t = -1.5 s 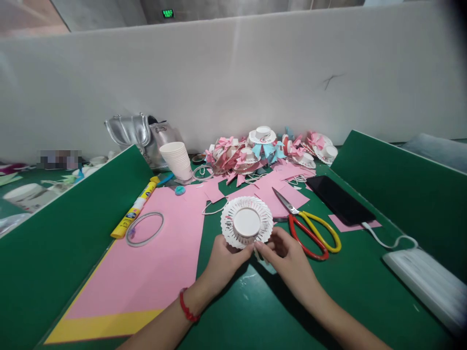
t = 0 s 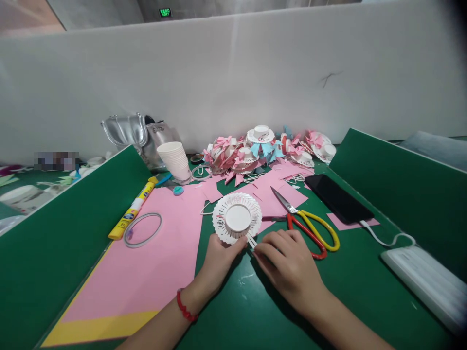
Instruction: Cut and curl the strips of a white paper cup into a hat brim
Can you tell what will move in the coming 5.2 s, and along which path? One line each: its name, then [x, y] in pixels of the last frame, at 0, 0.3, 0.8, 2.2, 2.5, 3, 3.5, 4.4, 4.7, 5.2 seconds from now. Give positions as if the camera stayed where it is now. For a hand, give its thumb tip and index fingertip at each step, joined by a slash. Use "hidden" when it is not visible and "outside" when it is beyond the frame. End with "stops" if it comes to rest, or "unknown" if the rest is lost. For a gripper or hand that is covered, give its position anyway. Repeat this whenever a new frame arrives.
white paper cup hat with woven brim: [238, 219] [239, 220] [248, 227] [250, 222] [249, 223] [248, 224] [250, 224] [243, 220] stops
left hand: [248, 238]/[245, 238] [250, 238]/[247, 230] [253, 247]/[257, 234] [257, 246]/[258, 234] [257, 247]/[256, 233] [254, 245]/[255, 234] [256, 246]/[253, 235] [252, 241]/[253, 230] [251, 240]/[250, 235] [250, 238]/[249, 232]
right hand: [259, 248]/[257, 255] [260, 247]/[255, 255] [266, 241]/[261, 245] [258, 242]/[261, 247] [258, 242]/[261, 246] [257, 244]/[266, 240] [259, 243]/[259, 247] [255, 250]/[254, 246] [254, 261]/[249, 251] [260, 251]/[253, 257]

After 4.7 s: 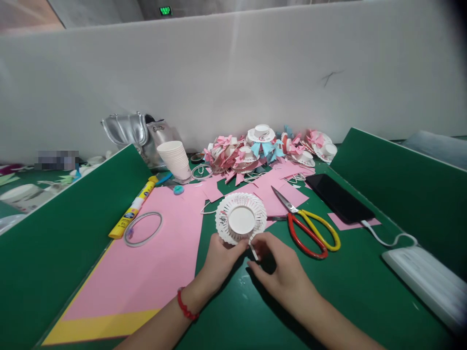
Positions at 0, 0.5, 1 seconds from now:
white paper cup hat with woven brim: [242, 220] [242, 220] [251, 226]
left hand: [251, 239]/[250, 234] [251, 238]/[250, 231] [256, 246]/[260, 233]
right hand: [255, 260]/[250, 250] [261, 251]/[254, 256] [269, 240]/[259, 238]

